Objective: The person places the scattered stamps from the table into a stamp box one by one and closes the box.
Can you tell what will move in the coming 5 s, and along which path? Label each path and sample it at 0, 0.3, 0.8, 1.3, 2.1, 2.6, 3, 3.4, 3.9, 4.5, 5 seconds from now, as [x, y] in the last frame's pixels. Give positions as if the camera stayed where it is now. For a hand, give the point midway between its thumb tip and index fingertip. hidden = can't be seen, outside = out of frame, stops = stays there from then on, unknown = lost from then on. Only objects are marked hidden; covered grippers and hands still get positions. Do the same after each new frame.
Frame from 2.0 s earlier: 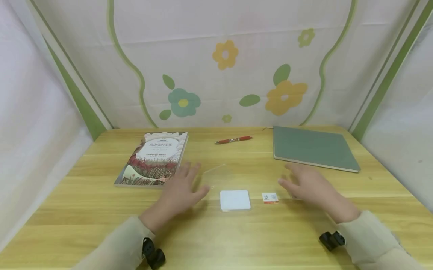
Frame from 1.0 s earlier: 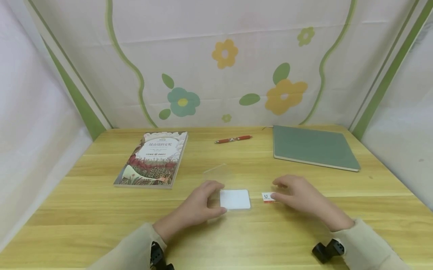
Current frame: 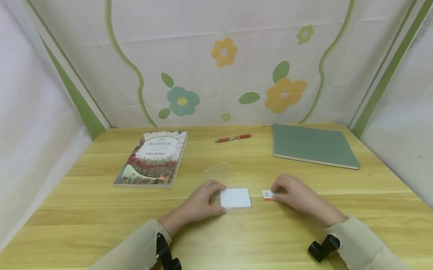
white stamp with red stripe: [269, 195] [269, 195] [270, 195] [270, 194] [272, 195] [269, 193] [262, 190] [249, 192] [236, 196] [229, 197] [228, 198]
right hand: [273, 196] [273, 196] [274, 196] [274, 196] [276, 194] [273, 192] [267, 189] [254, 190] [239, 193] [232, 195] [230, 196]

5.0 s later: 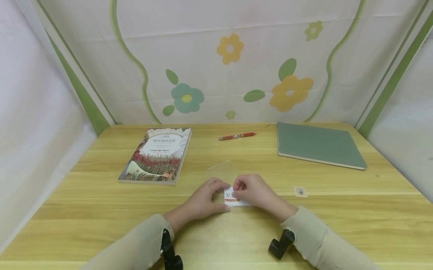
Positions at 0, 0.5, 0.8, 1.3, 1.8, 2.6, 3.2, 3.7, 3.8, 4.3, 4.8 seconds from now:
right hand: [234, 195] [234, 195] [237, 187] [249, 183] [269, 188] [299, 189] [303, 192] [303, 192] [304, 192] [304, 192] [302, 189]

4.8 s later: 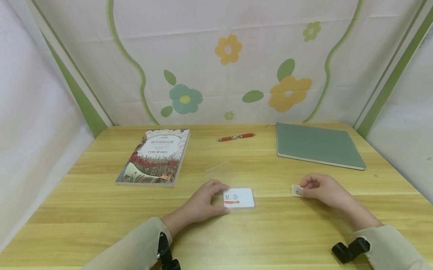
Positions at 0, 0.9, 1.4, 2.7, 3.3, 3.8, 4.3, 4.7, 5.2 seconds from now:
small beige picture stamp: [297, 191] [283, 187] [272, 189] [248, 195] [246, 196] stops
right hand: [301, 190] [288, 187] [276, 189] [251, 194] [248, 195] [247, 197] [248, 193] [251, 181] [243, 166]

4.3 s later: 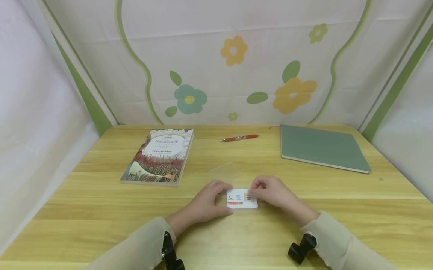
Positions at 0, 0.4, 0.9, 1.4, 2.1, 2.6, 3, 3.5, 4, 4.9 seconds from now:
clear plastic box lid: [227, 174] [227, 174] [227, 174] [227, 174] [226, 175] [226, 175] [226, 175] [232, 177] [236, 185] [241, 197]
left hand: [233, 201] [231, 195] [217, 175] [216, 175] [219, 177] [218, 176] [219, 176] [223, 178] [229, 185] [233, 199]
right hand: [251, 194] [255, 182] [247, 167] [237, 164] [229, 173] [229, 174] [230, 174] [236, 177] [243, 186] [248, 201]

